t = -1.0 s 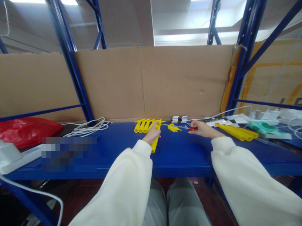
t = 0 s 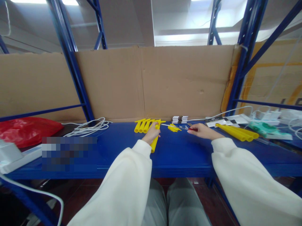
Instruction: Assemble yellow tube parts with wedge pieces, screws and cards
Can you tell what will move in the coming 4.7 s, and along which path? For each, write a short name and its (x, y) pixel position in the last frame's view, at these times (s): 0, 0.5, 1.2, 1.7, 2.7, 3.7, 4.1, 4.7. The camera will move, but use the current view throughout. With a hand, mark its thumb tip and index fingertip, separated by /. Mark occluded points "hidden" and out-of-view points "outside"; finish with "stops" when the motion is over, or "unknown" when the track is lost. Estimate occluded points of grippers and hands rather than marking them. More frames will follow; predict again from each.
right hand: (186, 131)/(191, 133) (186, 131)/(191, 134) (188, 128)/(189, 127) (190, 127)/(189, 126) (188, 127)/(189, 127) (188, 130)/(190, 131) stops

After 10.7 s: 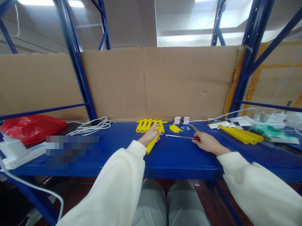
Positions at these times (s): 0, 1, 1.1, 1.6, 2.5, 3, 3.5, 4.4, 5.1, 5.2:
small metal screw: (167, 137) (166, 137) (166, 136) (166, 135) (166, 133) (165, 133) (167, 134) (168, 122) (166, 125) (166, 125)
right hand: (193, 139)/(194, 139) (168, 136)/(165, 137) (168, 136)/(165, 136) (166, 134)/(166, 134) (168, 133)/(165, 133) (167, 135)/(165, 136) (167, 134)/(168, 136) (167, 120)/(170, 123) (165, 123)/(169, 125) (165, 123)/(169, 124)

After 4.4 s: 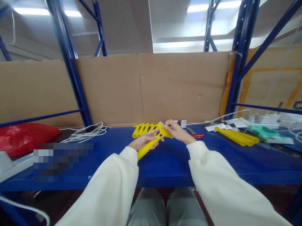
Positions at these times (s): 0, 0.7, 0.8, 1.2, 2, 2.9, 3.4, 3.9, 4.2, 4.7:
red-handled screwdriver: (194, 136) (194, 136) (194, 136) (194, 136) (194, 136) (186, 135) (185, 135) (186, 135) (185, 135) (183, 135)
left hand: (158, 137)/(161, 128) (160, 138)/(162, 129) (160, 138)/(162, 129) (159, 137)/(161, 127) (156, 132)/(153, 126) (155, 135)/(154, 128) stops
right hand: (163, 124)/(166, 128) (162, 128)/(165, 129) (161, 127)/(165, 129) (160, 127)/(164, 128) (183, 131)/(182, 132) (187, 136)/(187, 137) stops

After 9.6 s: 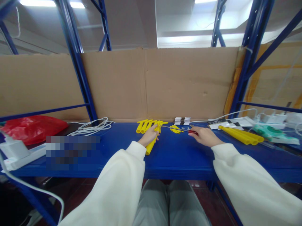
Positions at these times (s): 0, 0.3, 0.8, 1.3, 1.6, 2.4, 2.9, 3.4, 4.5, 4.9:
red-handled screwdriver: (188, 131) (188, 133) (188, 133) (189, 132) (189, 133) (189, 132) (191, 130) (192, 130) (175, 123) (175, 124)
left hand: (159, 130)/(158, 124) (158, 131)/(159, 124) (159, 131)/(159, 124) (161, 133)/(158, 124) (160, 133)/(159, 125) (161, 133)/(158, 124) (163, 132)/(159, 124) (164, 132)/(160, 125) (170, 134)/(170, 128) (170, 135)/(170, 129)
right hand: (189, 133)/(189, 132) (188, 134)/(188, 136) (189, 134)/(192, 136) (190, 134)/(191, 135) (189, 135)/(193, 136) (189, 133)/(189, 134) (193, 130)/(192, 129) (192, 131)/(193, 131) (166, 125)/(169, 127) (166, 126)/(170, 128)

